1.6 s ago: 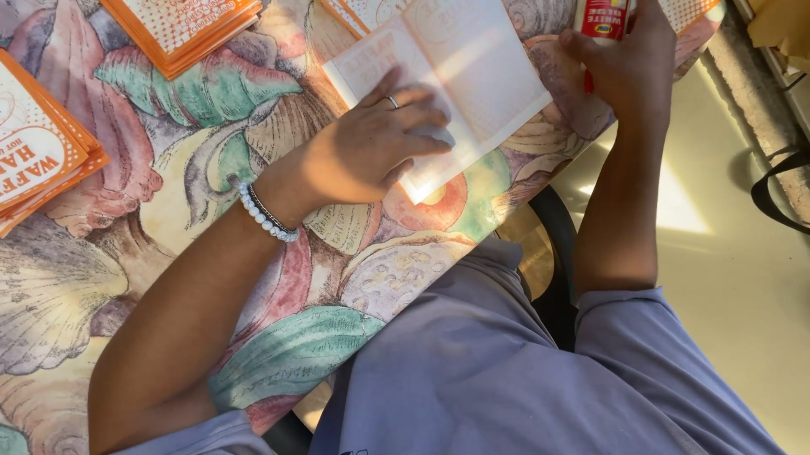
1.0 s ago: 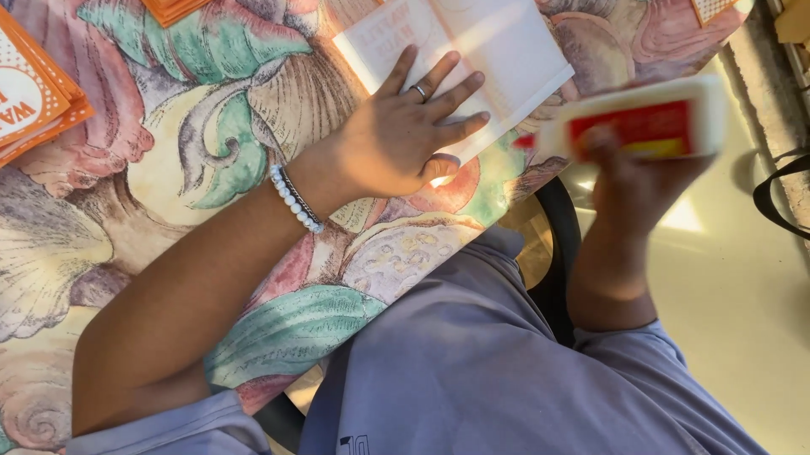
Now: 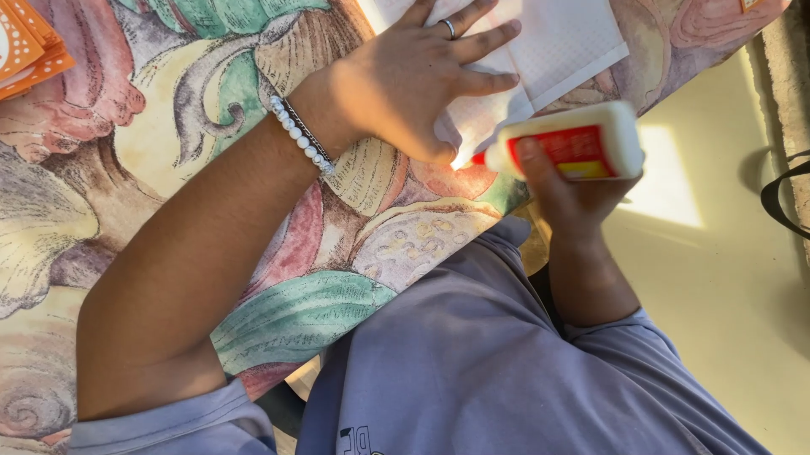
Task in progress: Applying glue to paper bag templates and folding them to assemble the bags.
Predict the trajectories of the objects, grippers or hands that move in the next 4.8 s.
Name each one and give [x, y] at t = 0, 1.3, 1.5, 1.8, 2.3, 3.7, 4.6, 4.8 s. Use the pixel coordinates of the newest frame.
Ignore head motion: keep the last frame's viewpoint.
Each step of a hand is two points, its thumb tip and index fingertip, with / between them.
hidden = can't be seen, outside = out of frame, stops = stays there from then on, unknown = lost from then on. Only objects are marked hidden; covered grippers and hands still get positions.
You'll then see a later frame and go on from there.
white glue bottle with red label: [564, 147] [539, 162] [601, 121] [562, 151] [601, 125] [690, 75] [557, 162] [552, 171]
orange and white paper bag template: [506, 44] [505, 52] [502, 51] [503, 52] [505, 52] [481, 58] [458, 64] [454, 67]
left hand: [462, 157]/[518, 79] [452, 154]/[511, 81] [448, 153]/[513, 79] [448, 144]/[513, 79] [447, 149]/[513, 81] [512, 103]/[526, 35] [493, 112]/[516, 46] [452, 161]/[498, 84]
right hand: [529, 135]/[568, 130] [507, 144]/[539, 143] [564, 109]/[632, 121] [535, 134]/[617, 143] [570, 110]/[648, 123] [719, 51]/[668, 63] [517, 157]/[550, 152] [507, 161]/[539, 156]

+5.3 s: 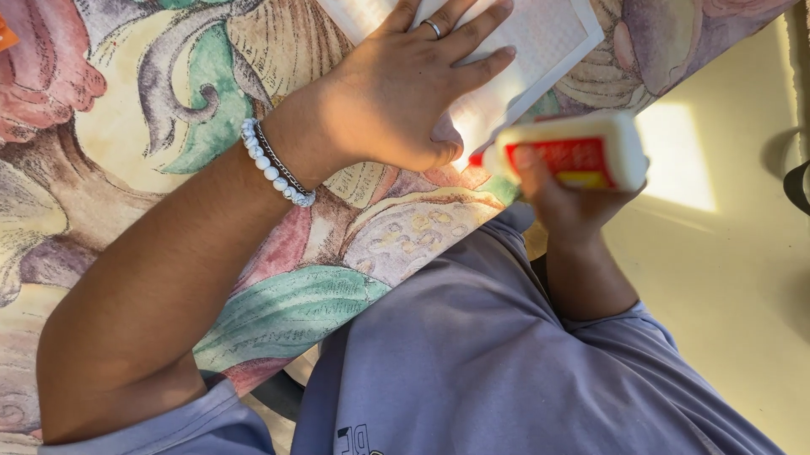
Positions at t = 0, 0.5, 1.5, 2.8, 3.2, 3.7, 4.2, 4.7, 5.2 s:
white glue bottle with red label: [564, 154] [596, 126] [637, 88] [721, 28] [736, 15] outside outside stops
orange and white paper bag template: [462, 44] [461, 43] [461, 38] [457, 36] [458, 32] [479, 38] [542, 34] [517, 123] [536, 103]
left hand: [448, 146]/[507, 53] [448, 148]/[508, 54] [447, 149]/[509, 55] [448, 147]/[510, 52] [449, 147]/[511, 51] [428, 143]/[508, 85] [467, 72]/[495, 77] outside/[500, 27] [505, 64]/[503, 59]
right hand: [526, 141]/[555, 132] [564, 109]/[605, 119] [615, 67]/[658, 70] [689, 12]/[746, 23] outside/[742, 19] outside outside/[628, 1] [601, 63]/[608, 37] [754, 28]/outside

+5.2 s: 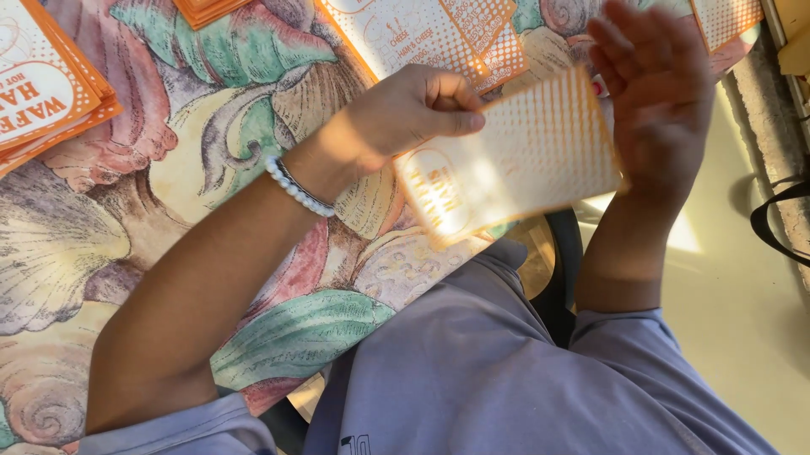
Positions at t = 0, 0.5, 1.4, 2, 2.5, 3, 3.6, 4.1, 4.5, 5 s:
orange and white paper bag template: [509, 154] [531, 84] [504, 136] [502, 141] [490, 83] [511, 119] [511, 88] [510, 86] [510, 86] [490, 159]
left hand: [483, 126]/[482, 122] [475, 70]/[468, 58] [511, 67]/[509, 60] [500, 58]/[504, 47] [445, 7]/[452, 28] [497, 73]/[466, 90] [462, 33]/[445, 60] [462, 39]/[455, 53] [461, 40]/[456, 50] [423, 159]/[436, 122]
right hand: [653, 101]/[638, 31] [546, 53]/outside [561, 76]/[707, 10] [517, 75]/[540, 46] [524, 105]/outside [549, 140]/[579, 18] [590, 61]/[665, 2] [593, 53]/[664, 4] [593, 52]/[661, 13] [532, 92]/[531, 72]

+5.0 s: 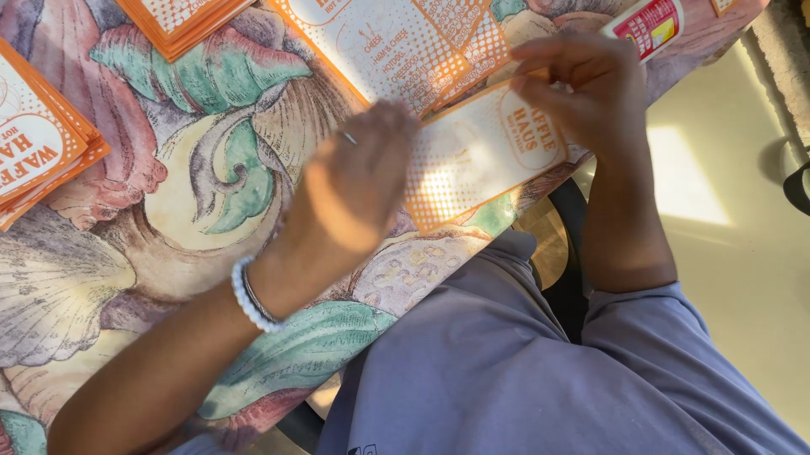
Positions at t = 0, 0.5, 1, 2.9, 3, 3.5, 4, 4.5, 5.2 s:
orange and white paper bag template: [481, 152] [458, 164] [469, 151] hidden outside stops
orange and white paper bag template: [380, 38] [380, 38] [380, 38] [380, 38] [380, 38] outside [400, 10] [277, 121] outside
left hand: [404, 163]/[414, 124] [415, 217]/[423, 169] [429, 227]/[436, 176] [412, 104]/[428, 70] [408, 109]/[432, 65] [414, 112]/[416, 72] [417, 110]/[429, 72] [387, 78]/[387, 73] [392, 77]/[431, 10]
right hand: [519, 77]/[515, 56] [473, 121]/[444, 112] [564, 149]/[579, 114] outside outside [459, 51]/[468, 6] [470, 33]/outside [411, 179]/[412, 81] [512, 62]/[534, 11]

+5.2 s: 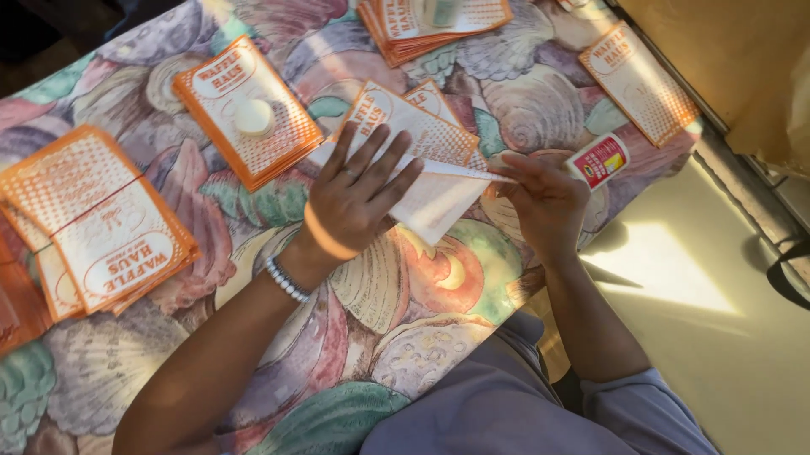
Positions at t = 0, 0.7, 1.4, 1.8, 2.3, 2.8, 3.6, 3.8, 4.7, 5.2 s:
white glue bottle with red label: [596, 163] [600, 157] [571, 170] [508, 251] [492, 265] [538, 225] [520, 258] [559, 206] [559, 212] [543, 225]
left hand: [402, 202]/[429, 160] [431, 248]/[436, 198] [423, 259]/[458, 191] [430, 268]/[459, 194] [427, 277]/[465, 204] stops
right hand: [496, 181]/[507, 149] [589, 146]/[645, 139] [583, 168]/[568, 142] [469, 257]/[495, 231] [453, 269]/[464, 255] [505, 230]/[572, 219] [489, 256]/[544, 239] [530, 203]/[585, 202] [529, 207]/[587, 211] [512, 219]/[537, 220]

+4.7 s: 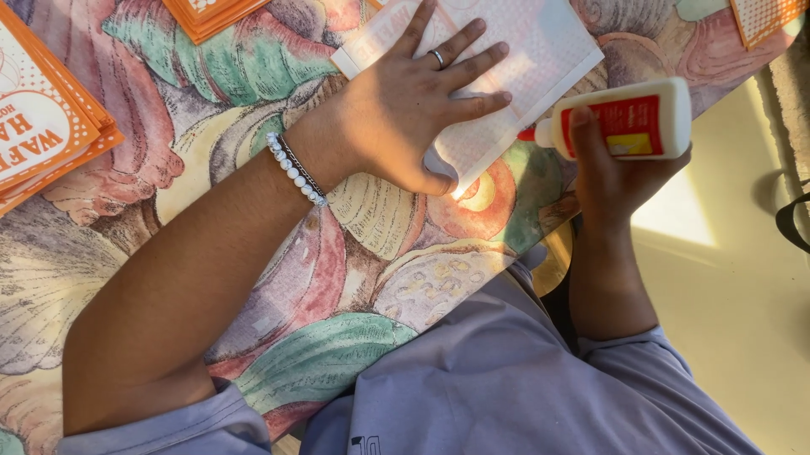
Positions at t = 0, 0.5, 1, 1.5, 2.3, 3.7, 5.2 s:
white glue bottle with red label: [616, 124] [597, 139] [734, 124] [597, 189] [555, 209] [643, 152] [666, 128]
orange and white paper bag template: [468, 59] [470, 61] [460, 85] [463, 80] [456, 98] stops
left hand: [453, 191]/[510, 95] [450, 189]/[510, 96] [498, 168]/[527, 98] [507, 142]/[522, 86] [465, 199]/[484, 129] stops
right hand: [582, 113]/[655, 125] [562, 128]/[593, 133] [722, 103]/[758, 99] [554, 183]/[593, 165] [513, 203]/[536, 187] [601, 124]/[636, 156] [627, 119]/[694, 120]

